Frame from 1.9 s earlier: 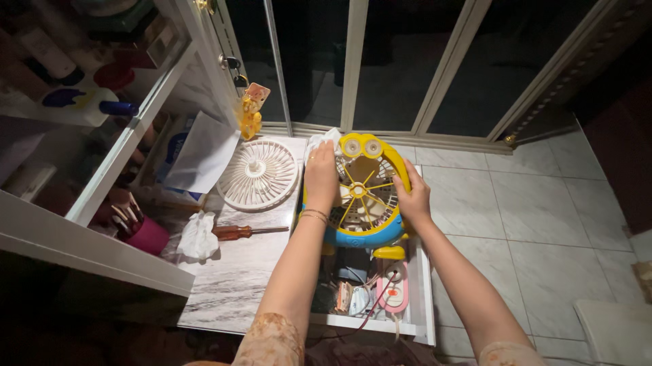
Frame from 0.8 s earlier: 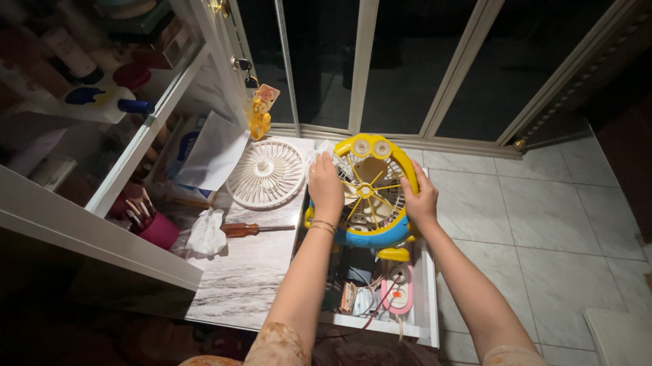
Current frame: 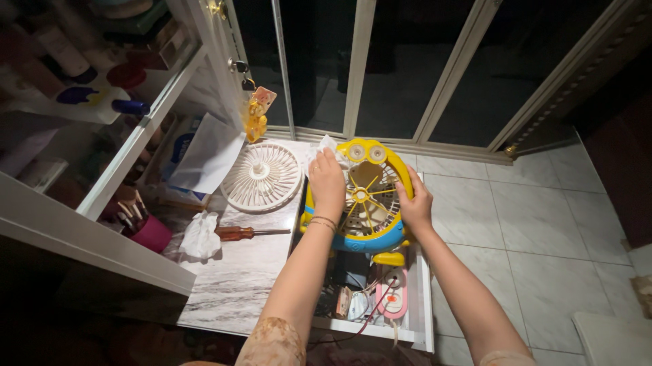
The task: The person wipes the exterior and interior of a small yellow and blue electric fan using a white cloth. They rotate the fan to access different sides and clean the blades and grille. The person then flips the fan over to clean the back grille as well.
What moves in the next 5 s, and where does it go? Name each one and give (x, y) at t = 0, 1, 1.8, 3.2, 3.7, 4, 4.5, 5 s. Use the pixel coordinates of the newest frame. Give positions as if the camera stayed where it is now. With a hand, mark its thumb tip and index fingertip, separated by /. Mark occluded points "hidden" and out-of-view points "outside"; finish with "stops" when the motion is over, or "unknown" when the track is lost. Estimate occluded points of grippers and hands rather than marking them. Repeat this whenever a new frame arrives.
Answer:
white cloth: (323, 147) (333, 142) (315, 168) (318, 162) (327, 149) (334, 141) (319, 154) (320, 164)
left hand: (331, 166)/(325, 148) (341, 157)/(339, 143) (323, 189)/(314, 168) (322, 181)/(318, 160) (330, 163)/(324, 150) (340, 160)/(342, 143) (323, 176)/(318, 156) (325, 183)/(316, 163)

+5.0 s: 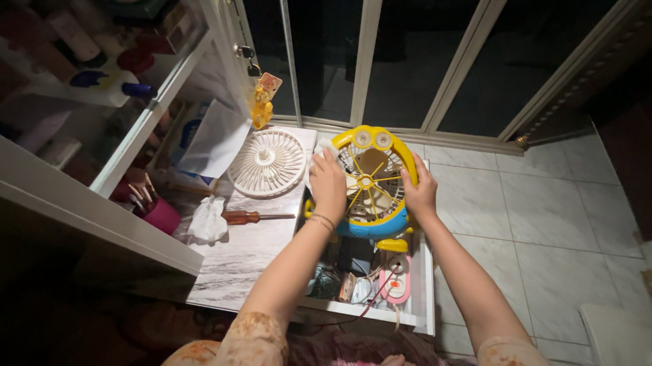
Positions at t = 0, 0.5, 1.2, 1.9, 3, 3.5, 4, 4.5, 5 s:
white cloth: (325, 150) (325, 152) (323, 183) (326, 169) (337, 129) (355, 123) (329, 136) (335, 128) (344, 133)
left hand: (330, 170)/(321, 149) (331, 173)/(325, 150) (357, 204)/(331, 184) (361, 186)/(324, 169) (372, 139)/(353, 137) (369, 131)/(364, 130) (357, 158)/(336, 135) (361, 142)/(347, 133) (348, 161)/(326, 127)

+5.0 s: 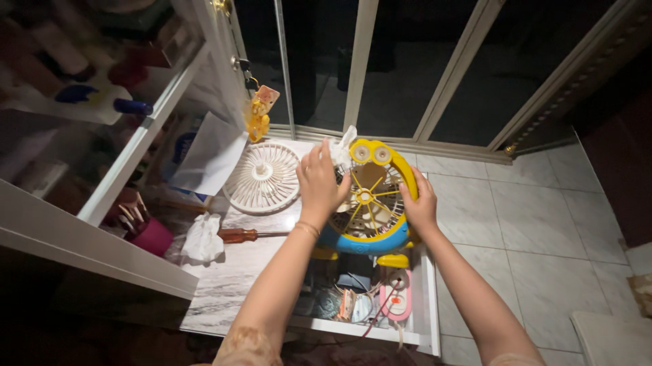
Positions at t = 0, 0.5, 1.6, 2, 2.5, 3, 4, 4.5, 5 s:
yellow and blue electric fan: (364, 197) (364, 197) (359, 202) (361, 198) (362, 196) (364, 195) (374, 185) (373, 194) (371, 189)
white cloth: (342, 147) (336, 141) (355, 140) (384, 148) (381, 144) (384, 142) (397, 129) (400, 134) (410, 140)
left hand: (346, 175)/(324, 142) (327, 180)/(322, 159) (327, 185)/(331, 158) (329, 189)/(335, 156) (328, 183)/(332, 154) (327, 184)/(332, 154) (321, 166)/(322, 157) (334, 174)/(324, 180) (330, 170)/(321, 175)
right hand: (402, 184)/(412, 166) (367, 144)/(372, 130) (354, 148)/(360, 151) (384, 165)/(389, 163) (396, 168)/(386, 137) (397, 168)/(390, 137) (411, 156)/(402, 126) (405, 148)/(403, 138) (397, 164)/(406, 139)

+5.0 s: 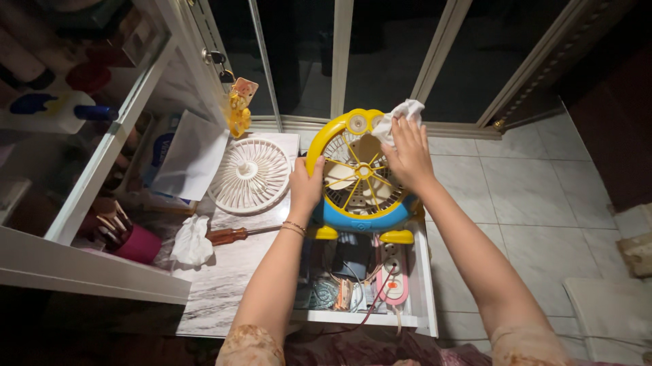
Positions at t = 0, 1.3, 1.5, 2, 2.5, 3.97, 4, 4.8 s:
white cloth: (399, 119) (410, 141) (420, 153) (404, 115) (405, 167) (404, 136) (404, 136) (407, 125)
left hand: (321, 157)/(312, 164) (323, 166)/(311, 167) (318, 156)/(310, 166) (326, 158)/(313, 167) (329, 163)/(313, 168) (335, 161)/(315, 148) (335, 162)/(315, 150) (327, 159)/(316, 169)
right hand: (388, 145)/(396, 119) (404, 162)/(414, 136) (399, 174)/(420, 151) (396, 138)/(395, 112) (413, 171)/(412, 148) (413, 137)/(412, 114) (412, 137)/(411, 115) (407, 139)/(405, 116)

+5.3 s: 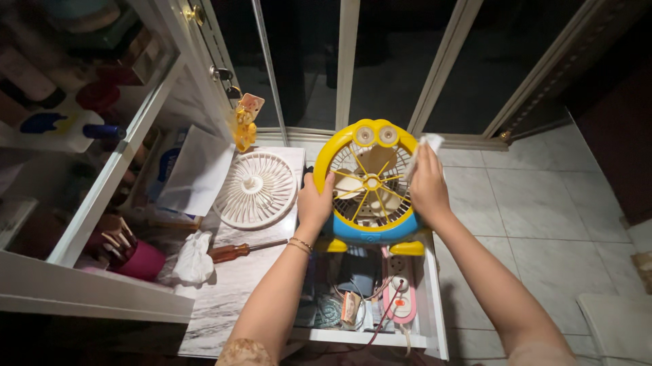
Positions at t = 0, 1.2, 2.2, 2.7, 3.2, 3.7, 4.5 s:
white cloth: (425, 149) (412, 129) (418, 154) (408, 216) (358, 236) (370, 241) (362, 210)
right hand: (420, 169)/(424, 144) (407, 149)/(404, 123) (414, 170)/(422, 143) (388, 238)/(404, 209) (354, 252)/(350, 227) (371, 249)/(358, 232) (362, 219)/(363, 214)

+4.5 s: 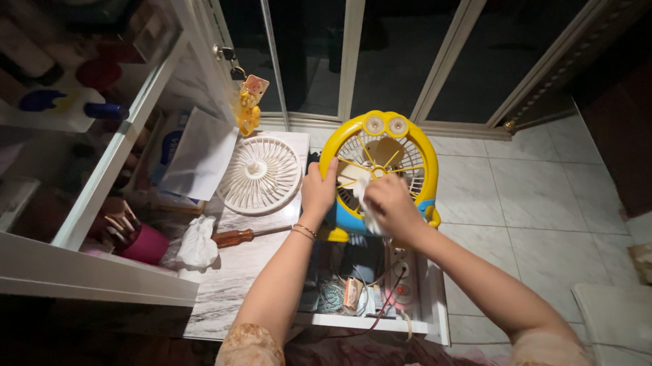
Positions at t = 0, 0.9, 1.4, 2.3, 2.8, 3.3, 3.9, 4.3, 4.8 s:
white cloth: (368, 198) (353, 186) (377, 163) (366, 196) (363, 193) (365, 191) (370, 193) (372, 195) (382, 187)
right hand: (368, 207)/(369, 202) (354, 206)/(349, 195) (393, 179)/(386, 166) (362, 232)/(369, 198) (360, 228)/(370, 196) (358, 232)/(359, 202) (364, 231)/(371, 200) (364, 235)/(371, 205) (359, 234)/(380, 204)

